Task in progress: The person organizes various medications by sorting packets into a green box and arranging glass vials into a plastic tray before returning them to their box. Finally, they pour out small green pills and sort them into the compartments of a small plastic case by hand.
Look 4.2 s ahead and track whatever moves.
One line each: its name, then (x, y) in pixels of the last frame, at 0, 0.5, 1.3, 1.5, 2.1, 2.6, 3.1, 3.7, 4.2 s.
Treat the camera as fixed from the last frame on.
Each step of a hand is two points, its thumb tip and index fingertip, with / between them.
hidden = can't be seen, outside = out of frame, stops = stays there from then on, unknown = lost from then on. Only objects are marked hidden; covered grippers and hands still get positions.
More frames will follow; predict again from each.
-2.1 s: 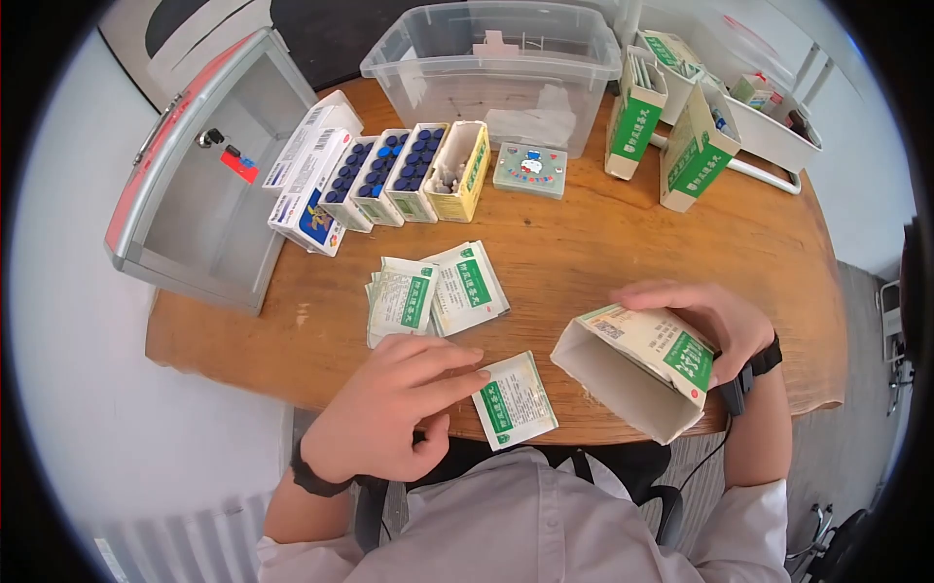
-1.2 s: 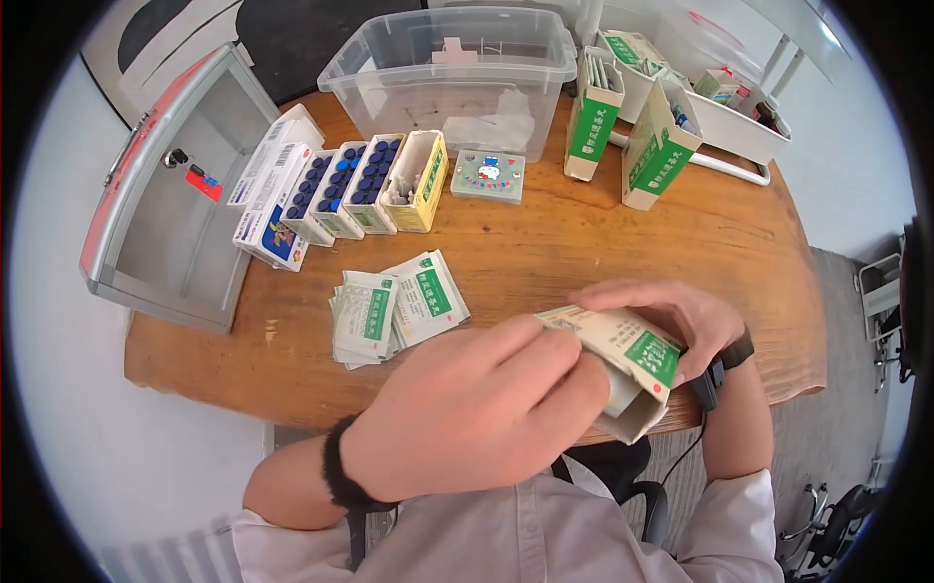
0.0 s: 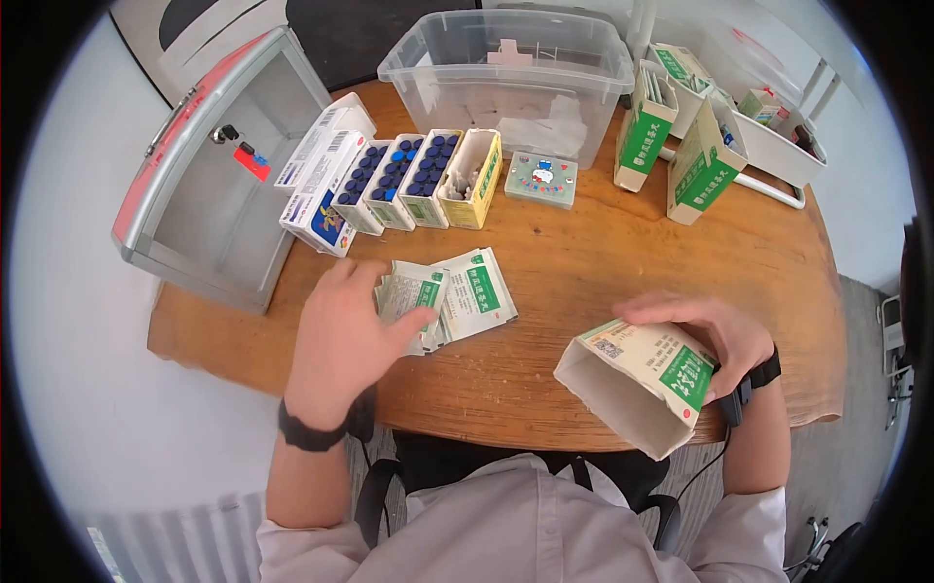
green and cream medicine box: (639, 382) (640, 374) (661, 374) (657, 370) (649, 377) (635, 373) (637, 375) (630, 381) (629, 384)
green and white medicine packet: (414, 302) (560, 446) hidden hidden hidden hidden hidden hidden hidden
green and white medicine packet: hidden (402, 317) (402, 317) (402, 317) (402, 317) (401, 319) (616, 456) (612, 401) (608, 404)
green and white medicine packet: hidden hidden hidden hidden hidden hidden (413, 316) (424, 405) (429, 444)
left hand: (412, 299)/(383, 273) (519, 434)/(551, 440) (584, 395)/(598, 383) (591, 407)/(603, 384) (596, 441)/(618, 410) (383, 318)/(357, 300) (567, 453)/(574, 443) (460, 361)/(479, 304) (390, 452)/(420, 430)

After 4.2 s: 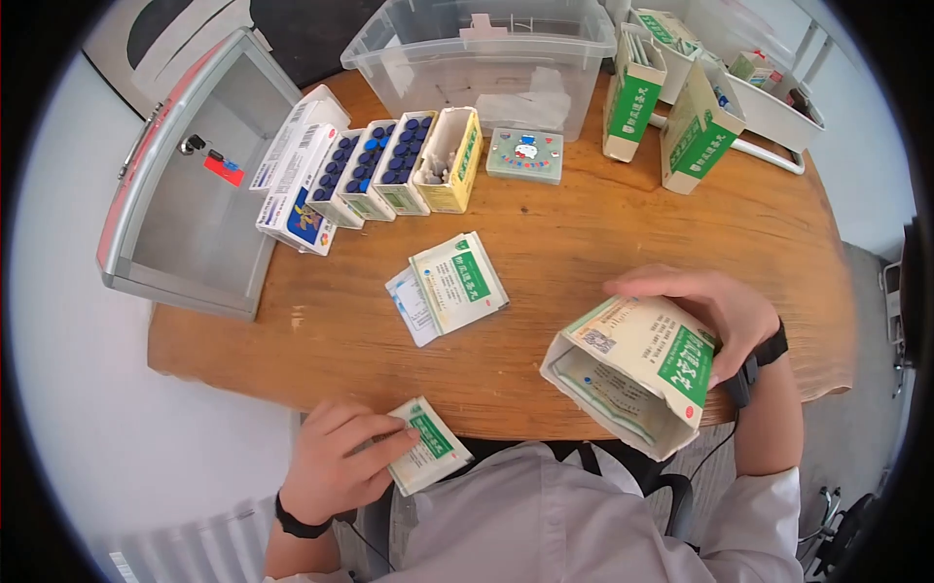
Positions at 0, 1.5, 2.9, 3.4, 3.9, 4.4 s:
green and cream medicine box: (632, 370) (629, 372) (626, 368) (627, 369) (643, 355) (643, 366)
blue and white medicine packet: (410, 308) hidden (548, 455) (611, 385) hidden hidden
green and white medicine packet: hidden (460, 281) (460, 281) (460, 281) (567, 445) hidden
left hand: (388, 453)/(415, 430) (413, 312)/(447, 294) (486, 476)/(509, 466) (463, 401)/(481, 297) (528, 460)/(571, 444) (567, 360)/(616, 353)

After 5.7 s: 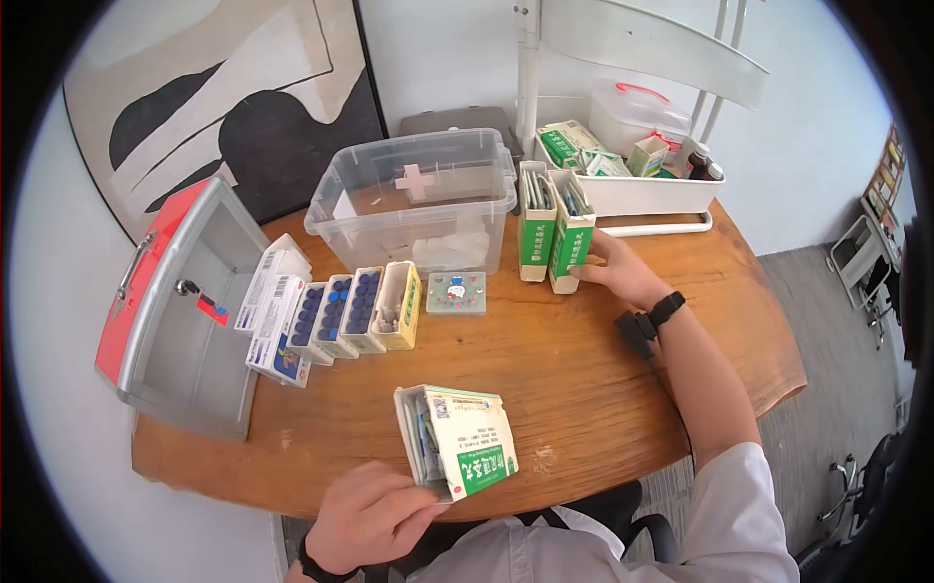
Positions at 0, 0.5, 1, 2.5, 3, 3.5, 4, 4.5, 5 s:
green and cream medicine box: (458, 440) (475, 438) (500, 400) (586, 405) (571, 429) (578, 428) (576, 421) (569, 419) (577, 414)
green and white medicine packet: hidden hidden hidden (512, 471) (431, 485) (572, 468) hidden hidden hidden
green and white medicine packet: hidden hidden hidden (419, 402) (419, 402) (419, 402) (426, 408) (434, 414) (582, 441)
green and white medicine packet: hidden hidden hidden (468, 397) (468, 397) (468, 397) (470, 427) (446, 449) (446, 449)
left hand: (442, 504)/(429, 502) (462, 504)/(450, 505) (422, 480)/(398, 440) (521, 530)/(538, 505) (391, 500)/(411, 483) (524, 485)/(547, 459) (438, 448)/(469, 416) (417, 426)/(435, 404) (533, 460)/(556, 428)
right hand: (570, 273)/(562, 220) (589, 282)/(603, 227) (534, 443)/(486, 344) (629, 434)/(563, 336) (623, 456)/(534, 373) (630, 456)/(535, 375) (632, 449)/(545, 360) (627, 448)/(543, 360) (617, 451)/(540, 365)

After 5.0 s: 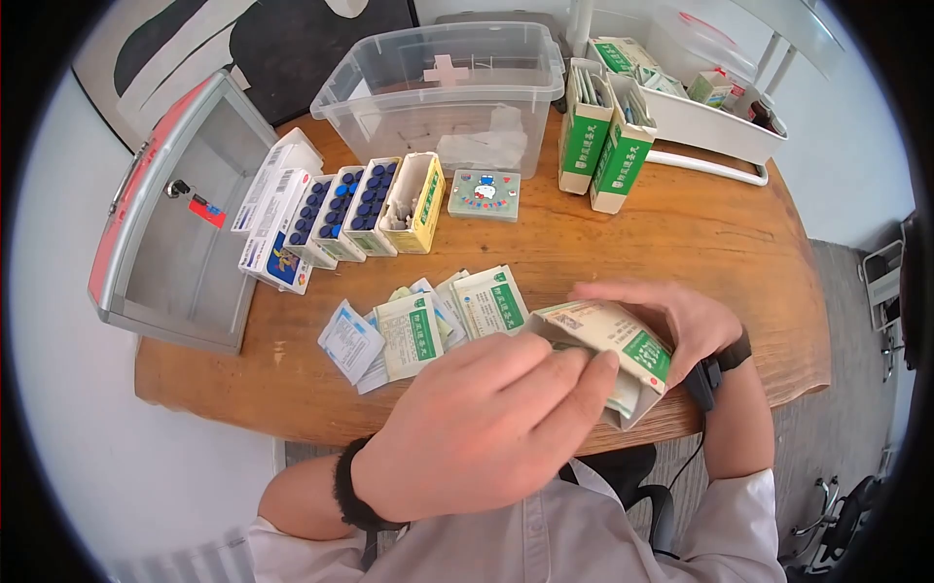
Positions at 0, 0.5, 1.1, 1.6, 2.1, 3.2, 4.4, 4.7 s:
green and cream medicine box: (613, 356) (613, 358) (613, 360) (611, 362) (600, 367) (613, 366) (596, 371) (593, 371)
green and white medicine packet: (620, 394) (612, 416) hidden hidden hidden hidden hidden hidden
green and white medicine packet: (450, 381) (450, 381) (450, 381) (450, 381) (478, 403) (583, 395) hidden hidden
green and white medicine packet: (409, 335) (409, 335) (409, 335) (409, 335) (409, 335) (409, 335) (430, 337) (490, 438)
left hand: (559, 410)/(595, 373) (566, 420)/(613, 380) (534, 424)/(576, 390) (569, 442)/(575, 405) (487, 475)/(493, 412) (520, 399)/(539, 392) (403, 384)/(420, 355) (468, 477)/(481, 474)

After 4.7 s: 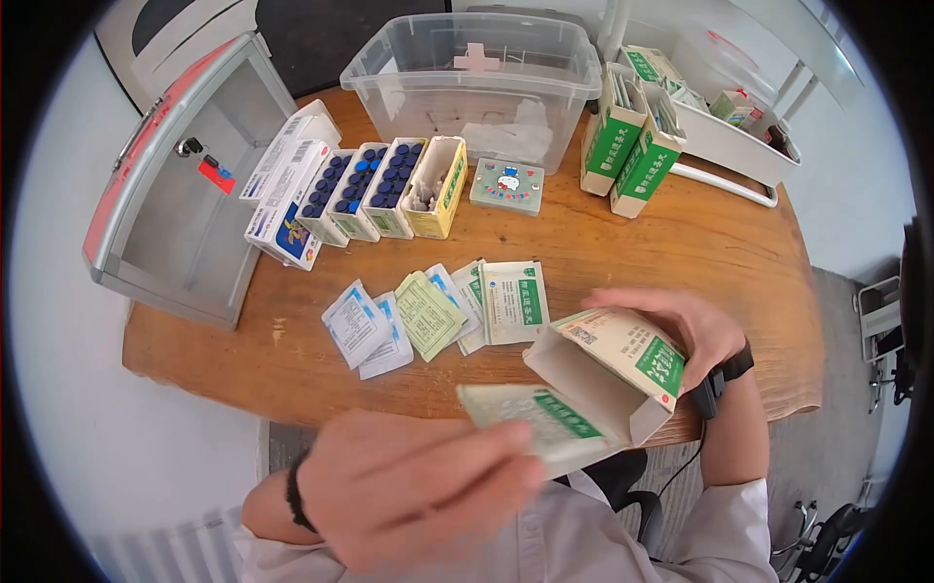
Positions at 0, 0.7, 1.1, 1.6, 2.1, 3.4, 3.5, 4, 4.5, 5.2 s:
green and cream medicine box: (609, 370) (622, 361) (624, 362) (624, 356) (627, 363) (625, 370) (626, 369) (617, 369) (632, 359) (613, 370)
green and white medicine packet: (540, 427) (589, 378) hidden hidden hidden hidden hidden hidden hidden hidden
green and white medicine packet: (514, 302) (514, 302) (514, 302) (514, 302) (514, 302) (514, 302) (524, 317) (541, 476) hidden hidden
left hand: (496, 470)/(515, 467) (566, 447)/(596, 430) (561, 421)/(601, 390) (591, 448)/(615, 407) (602, 416)/(609, 384) (520, 346)/(522, 276) (519, 393)/(522, 321) (481, 482)/(511, 476) (574, 410)/(606, 371) (391, 384)/(398, 313)
right hand: (670, 413)/(592, 298) (667, 414)/(589, 300) (670, 412)/(591, 296) (671, 409)/(591, 297) (673, 411)/(590, 296) (689, 398)/(597, 294) (688, 396)/(598, 293) (684, 406)/(594, 294) stops

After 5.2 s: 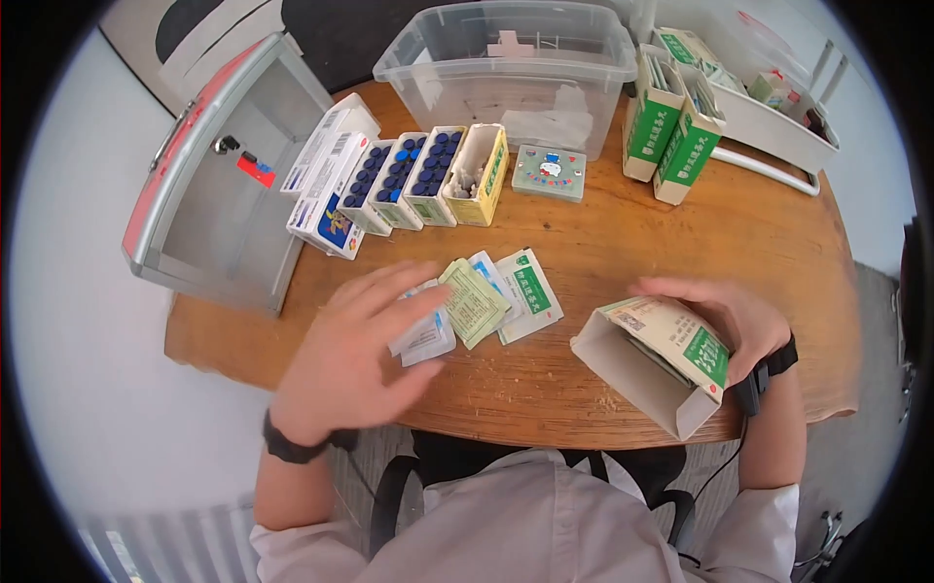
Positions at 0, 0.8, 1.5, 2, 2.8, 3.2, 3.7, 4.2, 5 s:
blue and white medicine packet: (413, 313) (642, 430) (627, 388) hidden hidden hidden hidden hidden hidden
blue and white medicine packet: (430, 338) (430, 338) (424, 428) (487, 419) (619, 386) hidden hidden hidden hidden
pale green medicine packet: (473, 302) (473, 302) (473, 302) (473, 302) (459, 423) (638, 425) (620, 388) (632, 370) hidden
blue and white medicine packet: (493, 281) (493, 281) (493, 281) (493, 281) (493, 281) (493, 281) (493, 281) (475, 416) (619, 384)
left hand: (430, 371)/(439, 300) (590, 419)/(625, 397) (417, 455)/(433, 441) (602, 468)/(628, 421) (433, 457)/(449, 437) (590, 431)/(624, 405) (512, 399)/(554, 375) (449, 457)/(463, 440) (525, 378)/(541, 298)
right hand: (719, 404)/(640, 284) (715, 409)/(638, 284) stops

